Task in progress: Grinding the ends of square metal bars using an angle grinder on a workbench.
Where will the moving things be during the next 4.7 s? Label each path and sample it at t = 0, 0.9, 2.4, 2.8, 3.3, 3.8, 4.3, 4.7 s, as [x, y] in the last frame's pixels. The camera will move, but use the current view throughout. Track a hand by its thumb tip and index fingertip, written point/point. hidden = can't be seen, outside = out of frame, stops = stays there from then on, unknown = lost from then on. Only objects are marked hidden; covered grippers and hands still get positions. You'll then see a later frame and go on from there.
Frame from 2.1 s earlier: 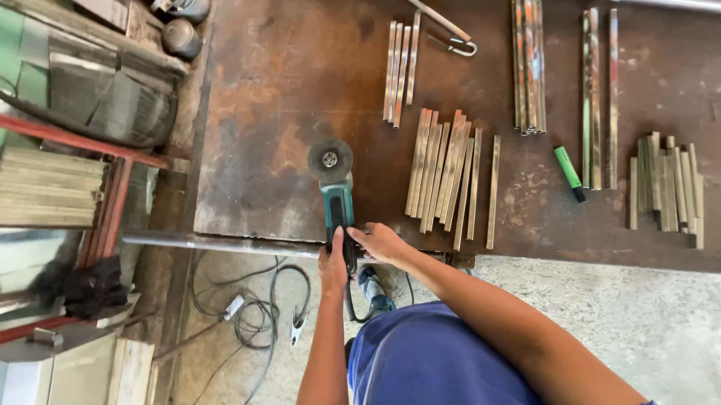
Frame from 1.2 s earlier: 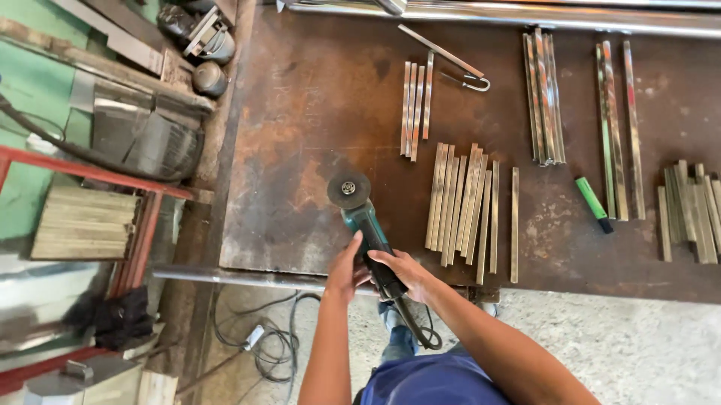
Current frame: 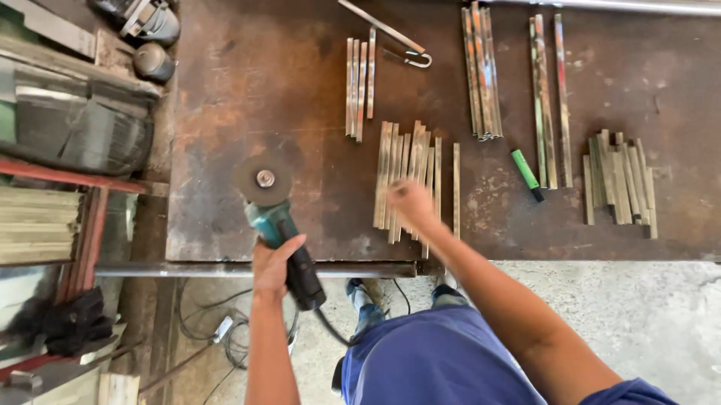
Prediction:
teal and black angle grinder: [279, 231] [290, 241] [296, 234] [298, 234] [297, 236] [297, 235] [295, 242] [291, 242]
square metal bar: [437, 186] [413, 199] [371, 202] [384, 208] [381, 212] [382, 208] [375, 184] [397, 202]
left hand: [307, 237]/[285, 231] [318, 251]/[292, 244] [322, 247]/[295, 236] [325, 251]/[297, 238] [327, 252]/[297, 241] [326, 252]/[297, 239] [322, 253]/[293, 240] [320, 253]/[289, 240]
right hand: [382, 195]/[389, 193] [407, 195]/[409, 170] [357, 202]/[354, 191] [354, 208]/[349, 194] [350, 212]/[345, 199] [348, 205]/[341, 197] [366, 187]/[360, 174] [382, 184]/[379, 151]

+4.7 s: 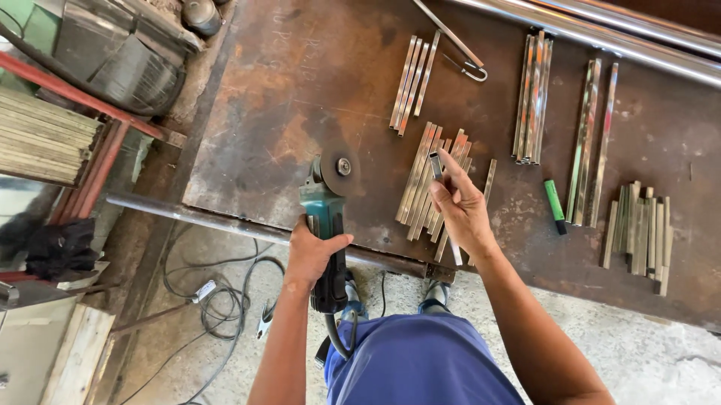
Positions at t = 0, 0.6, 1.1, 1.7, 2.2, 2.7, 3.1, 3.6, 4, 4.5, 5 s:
square metal bar: [446, 206] [500, 201] [449, 213] [393, 199] [401, 213] [394, 209] [393, 212] [392, 205] [389, 209] [390, 206] [419, 187]
right hand: [435, 186]/[441, 153] [476, 209]/[479, 205] [452, 186]/[465, 149] [392, 200]/[385, 186] [376, 208]/[378, 190] [385, 206]/[382, 195] [388, 209]/[383, 199] [390, 196]/[380, 197] [386, 196]/[384, 203] [382, 202]/[385, 196] [410, 168]/[413, 161]

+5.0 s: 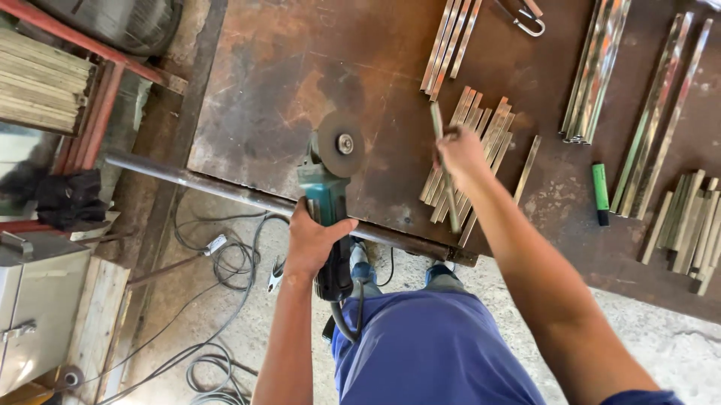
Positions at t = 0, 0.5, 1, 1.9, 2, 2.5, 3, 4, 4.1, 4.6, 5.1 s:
teal and black angle grinder: [329, 202] [336, 201] [362, 203] [362, 206] [362, 206] [362, 208] [345, 212] [351, 207] [353, 208] [352, 208] [340, 211]
square metal bar: [446, 166] [463, 26] stops
square metal bar: [522, 182] [522, 182] [480, 189] [449, 213] [449, 214] [457, 230] [526, 190] [438, 215] [436, 211] [437, 215] [486, 190]
left hand: [359, 224]/[325, 204] [367, 224]/[330, 201] [392, 232]/[356, 200] [390, 235]/[350, 195] [390, 235]/[350, 195] [390, 236]/[349, 197] [377, 241]/[341, 214] [382, 234]/[347, 202] [382, 236]/[346, 202] [382, 235]/[343, 198] [372, 237]/[335, 207]
right hand: [436, 141]/[439, 132] [514, 182]/[533, 190] [477, 194]/[478, 173] [444, 200]/[436, 181] [441, 201]/[435, 183] [434, 203]/[429, 214] [501, 192]/[507, 191] [426, 202]/[419, 185] [422, 200]/[419, 183] [421, 196]/[414, 184] [477, 147]/[473, 148]

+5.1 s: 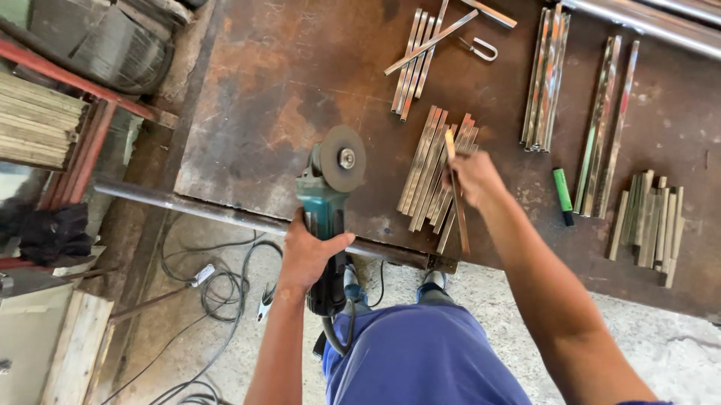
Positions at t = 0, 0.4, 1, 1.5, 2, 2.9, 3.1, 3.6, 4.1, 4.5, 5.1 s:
square metal bar: [457, 190] [441, 68] stops
square metal bar: [455, 204] [455, 204] [433, 186] [423, 206] [433, 207] [429, 208] [426, 210] [414, 203] [463, 175] [527, 218] [464, 201]
right hand: [450, 156]/[447, 158] [468, 182]/[473, 187] [429, 187]/[425, 172] [397, 199]/[398, 187] [403, 194]/[397, 181] [399, 194]/[394, 182] [398, 197]/[392, 182] [396, 197]/[395, 180] [452, 182]/[459, 172] [486, 222]/[474, 206] [488, 178]/[478, 166]

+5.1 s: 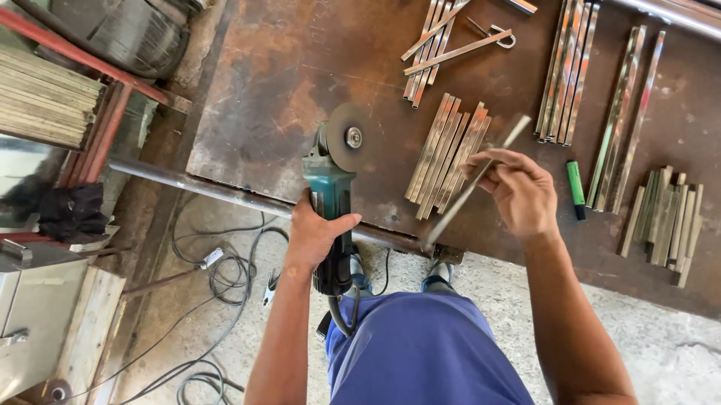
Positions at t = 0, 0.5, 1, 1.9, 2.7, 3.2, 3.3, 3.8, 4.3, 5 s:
teal and black angle grinder: [331, 196] [344, 196] [347, 195] [344, 196] [347, 197] [335, 193] [332, 193] [329, 197] [331, 202] [352, 197]
square metal bar: [477, 182] [427, 182] [430, 194] [422, 197] [447, 186] [466, 186] [468, 167] [395, 19] stops
square metal bar: [465, 169] [465, 169] [465, 169] [465, 169] [465, 169] [465, 169] [465, 169] [465, 169] [476, 159] [435, 185]
left hand: [362, 218]/[329, 194] [373, 222]/[336, 195] [376, 222]/[336, 192] [372, 221]/[335, 188] [373, 221]/[333, 186] [365, 215]/[329, 188] [362, 217]/[327, 192] [358, 217]/[322, 194] [360, 223]/[326, 200] [379, 219]/[344, 191]
right hand: [501, 164]/[491, 151] [415, 178]/[416, 165] [409, 184]/[408, 174] [408, 185]/[406, 175] [421, 175]/[415, 167] [448, 161]/[449, 161] [461, 143]/[461, 140] [470, 160]/[478, 162] [477, 147]/[483, 145] [417, 173]/[416, 159]

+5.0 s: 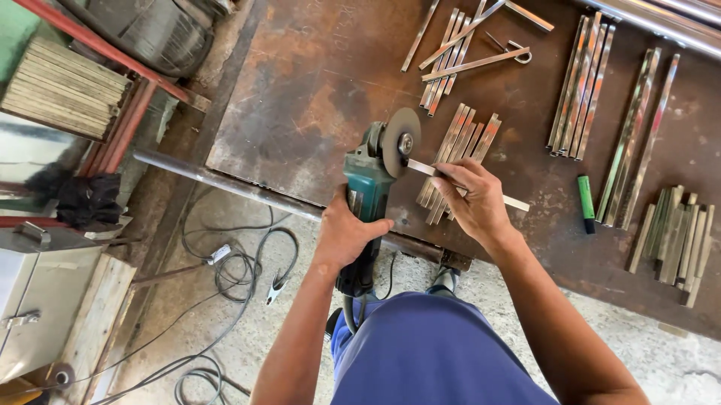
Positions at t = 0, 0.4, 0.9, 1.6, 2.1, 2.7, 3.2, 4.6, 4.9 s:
square metal bar: [467, 186] [470, 187] [467, 185] [442, 198] [431, 197] [471, 177] [492, 204] [416, 197] [417, 195]
left hand: [393, 222]/[360, 193] [391, 219]/[355, 186] [394, 221]/[356, 188] [393, 225]/[356, 192] [390, 225]/[355, 192] [385, 221]/[350, 190] [382, 215]/[347, 184] [381, 223]/[345, 189] [383, 223]/[346, 190]
right hand: [434, 180]/[433, 166] [441, 181]/[436, 166] [439, 184]/[434, 174] [434, 189]/[424, 181] [420, 198]/[425, 185] [457, 176]/[459, 177] [531, 196]/[509, 187] [422, 193]/[419, 186] [426, 187]/[418, 185]

